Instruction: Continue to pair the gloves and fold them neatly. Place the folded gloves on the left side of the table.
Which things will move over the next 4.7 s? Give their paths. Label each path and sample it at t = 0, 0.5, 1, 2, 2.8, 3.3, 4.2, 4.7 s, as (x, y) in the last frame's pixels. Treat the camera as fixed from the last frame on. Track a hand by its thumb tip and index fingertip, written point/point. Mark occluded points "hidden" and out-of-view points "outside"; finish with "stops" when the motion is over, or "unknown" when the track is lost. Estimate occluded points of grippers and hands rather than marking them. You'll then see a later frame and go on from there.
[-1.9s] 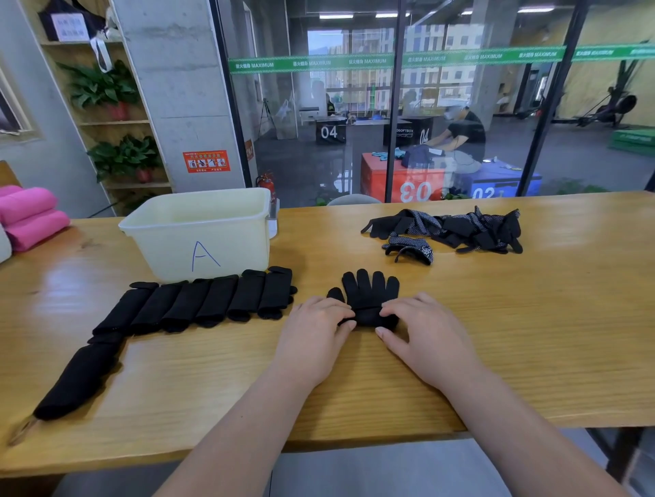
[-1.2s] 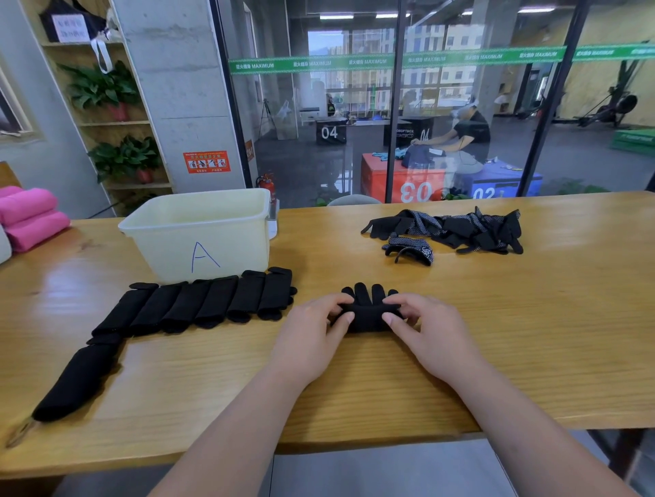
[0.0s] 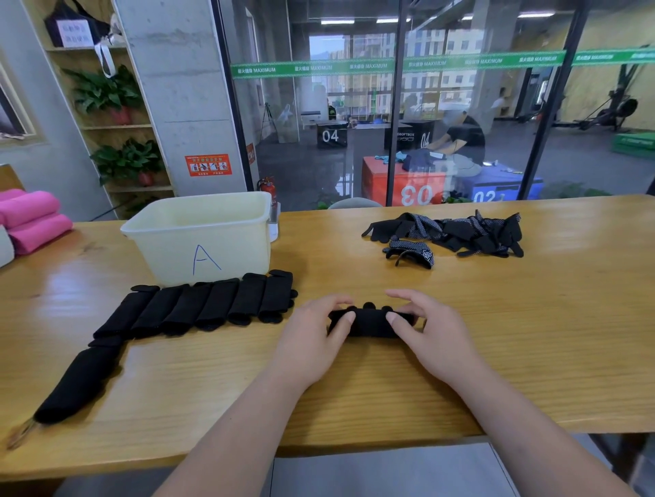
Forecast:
pair of black gloves: (370, 322) (375, 326) (371, 320) (315, 358) (200, 370) (151, 364) (134, 360) (134, 360)
left hand: (351, 312)/(354, 296) (359, 324)/(360, 313) (365, 328)/(363, 305) (278, 365)/(284, 338) (137, 389)/(134, 351) (96, 386)/(96, 352) (205, 349)/(199, 313) (363, 324)/(349, 290)
right hand: (389, 314)/(386, 291) (393, 313)/(393, 313) (383, 320)/(374, 314) (316, 368)/(310, 337) (171, 383)/(186, 344) (107, 378)/(135, 341) (248, 319)/(253, 294) (406, 304)/(406, 279)

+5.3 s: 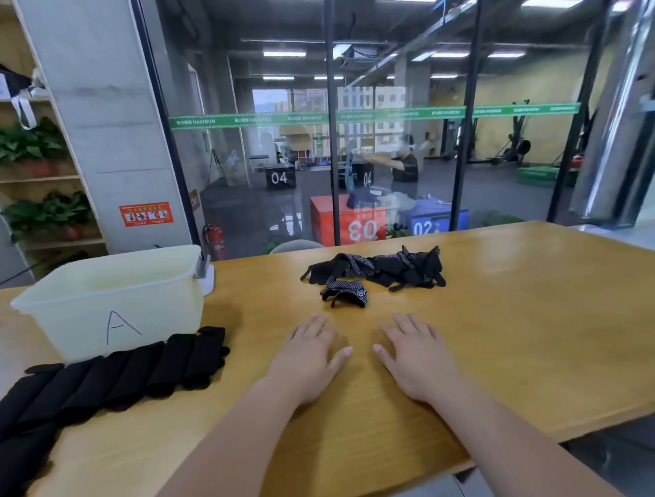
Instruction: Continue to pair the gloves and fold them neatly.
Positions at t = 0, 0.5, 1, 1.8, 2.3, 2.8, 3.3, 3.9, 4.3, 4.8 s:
black glove with dotted palm: (346, 292) (346, 292) (336, 319) (340, 327) (333, 304) (316, 249) (316, 317) (292, 347) stops
black glove with dotted palm: hidden hidden hidden hidden hidden hidden hidden hidden (384, 303) (372, 323)
left hand: (348, 345)/(336, 322) (339, 335)/(329, 310) (331, 329)/(324, 299) (327, 331)/(329, 330) (299, 311)/(302, 310) (276, 302)/(279, 299) (323, 329)/(322, 309) (332, 330)/(329, 312) (332, 331)/(331, 318) (328, 338)/(325, 339)
right hand: (376, 342)/(381, 319) (354, 314)/(362, 297) (345, 318)/(350, 316) (360, 323)/(350, 309) (362, 288)/(356, 275) (322, 221)/(317, 207) (343, 314)/(337, 309) (374, 290)/(393, 291) (378, 304)/(376, 301) (383, 333)/(371, 324)

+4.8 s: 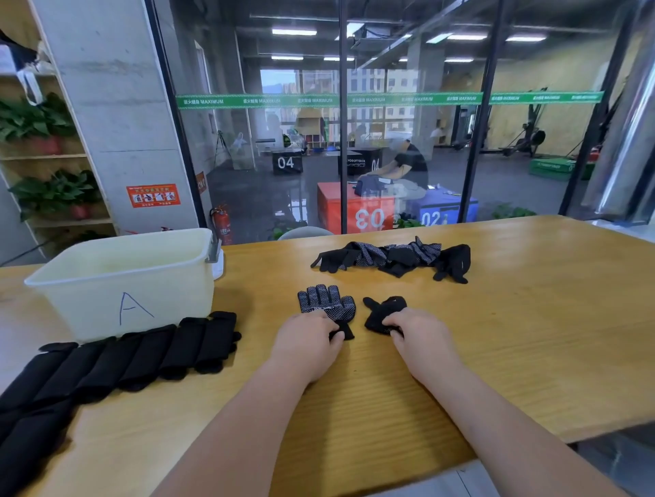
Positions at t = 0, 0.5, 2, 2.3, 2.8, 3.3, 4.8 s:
black glove with dotted palm: (327, 308) (327, 308) (327, 308) (327, 308) (327, 308) (327, 308) (284, 345)
black glove with dotted palm: (385, 314) (370, 300) (361, 323) (373, 278) (375, 351) (368, 367) (368, 367)
left hand: (340, 327)/(337, 328) (313, 363)/(314, 355) (313, 358)/(313, 353) (313, 359)/(313, 352) (320, 349)/(317, 335) (328, 332)/(311, 309) (302, 375)/(294, 369)
right hand: (396, 324)/(384, 314) (379, 263)/(365, 253) (383, 261)/(379, 270) (390, 227)/(387, 231) (369, 340)/(369, 327) (350, 325)/(364, 301) (356, 365)/(345, 350)

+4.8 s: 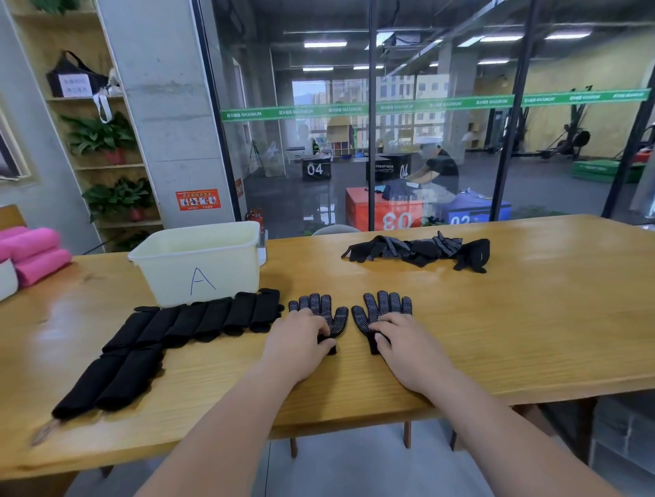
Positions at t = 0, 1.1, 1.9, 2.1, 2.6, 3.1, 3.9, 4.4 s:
black glove with dotted palm: (320, 315) (384, 317) (384, 284) (380, 243) (366, 303) (366, 314) (366, 316) (359, 319)
left hand: (336, 335)/(329, 331) (368, 324)/(354, 298) (357, 337)/(342, 309) (357, 338)/(339, 303) (357, 339)/(340, 298) (362, 343)/(337, 297) (365, 345)/(347, 313) (361, 339)/(342, 309)
right hand: (380, 329)/(371, 319) (411, 306)/(405, 311) (391, 242)/(383, 240) (385, 229)/(376, 222) (376, 309)/(369, 301) (376, 334)/(370, 335) (374, 340)/(370, 337) (370, 319)/(370, 311)

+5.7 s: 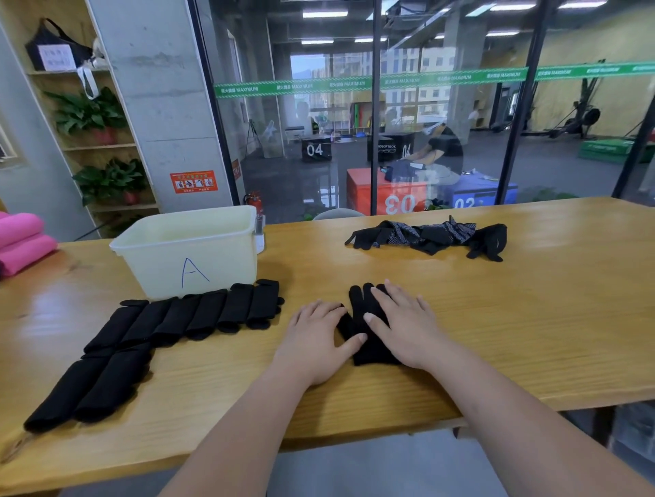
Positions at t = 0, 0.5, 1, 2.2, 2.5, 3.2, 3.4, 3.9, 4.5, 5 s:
left hand: (363, 331)/(346, 304) (364, 336)/(356, 308) (361, 339)/(360, 326) (353, 329)/(352, 311) (353, 330)/(348, 315) (355, 330)/(355, 318) (351, 324)/(353, 318) (348, 319)/(350, 302) (349, 321)/(350, 313) (350, 329)/(348, 309)
right hand: (366, 313)/(373, 285) (379, 328)/(378, 311) (377, 335)/(378, 329) (383, 331)/(385, 320) (381, 328)/(389, 313) (377, 333)/(380, 320) (382, 331)/(379, 317) (386, 320)/(384, 309) (389, 323)/(386, 316) (381, 329)/(382, 310)

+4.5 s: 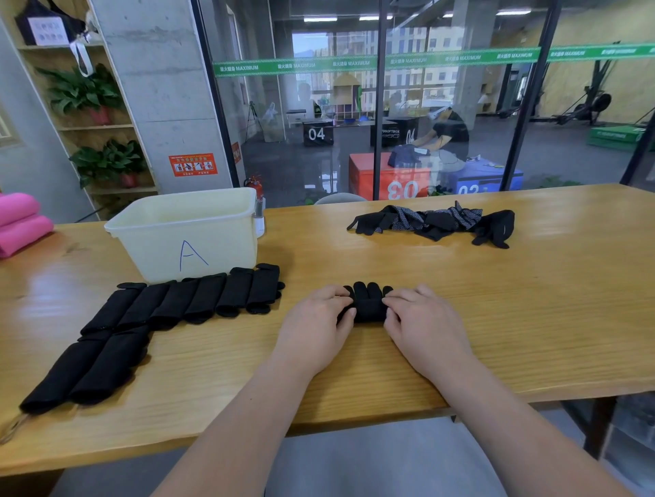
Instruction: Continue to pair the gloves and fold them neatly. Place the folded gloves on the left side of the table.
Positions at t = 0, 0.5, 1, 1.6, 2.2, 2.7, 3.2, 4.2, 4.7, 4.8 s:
black glove with dotted palm: (367, 305) (366, 305) (364, 309) (369, 308) (358, 322) (353, 320) (307, 343) (162, 364) (141, 357) (140, 357)
black glove with dotted palm: (367, 310) (366, 309) (365, 309) (369, 308) (358, 322) (353, 320) (307, 342) (162, 364) (141, 357) (140, 357)
left hand: (351, 307)/(352, 298) (352, 315)/(350, 295) (344, 301)/(344, 288) (352, 312)/(353, 302) (337, 300)/(337, 283) (332, 303)/(333, 287) (281, 342)/(276, 312) (128, 364)/(121, 332) (113, 364)/(113, 334) (114, 365)/(113, 334)
right hand: (392, 309)/(389, 303) (384, 315)/(384, 296) (387, 300)/(399, 289) (389, 304)/(382, 298) (363, 317)/(349, 290) (361, 316)/(353, 290) (310, 347)/(306, 312) (156, 370)/(165, 328) (130, 364)/(149, 325) (128, 364)/(147, 324)

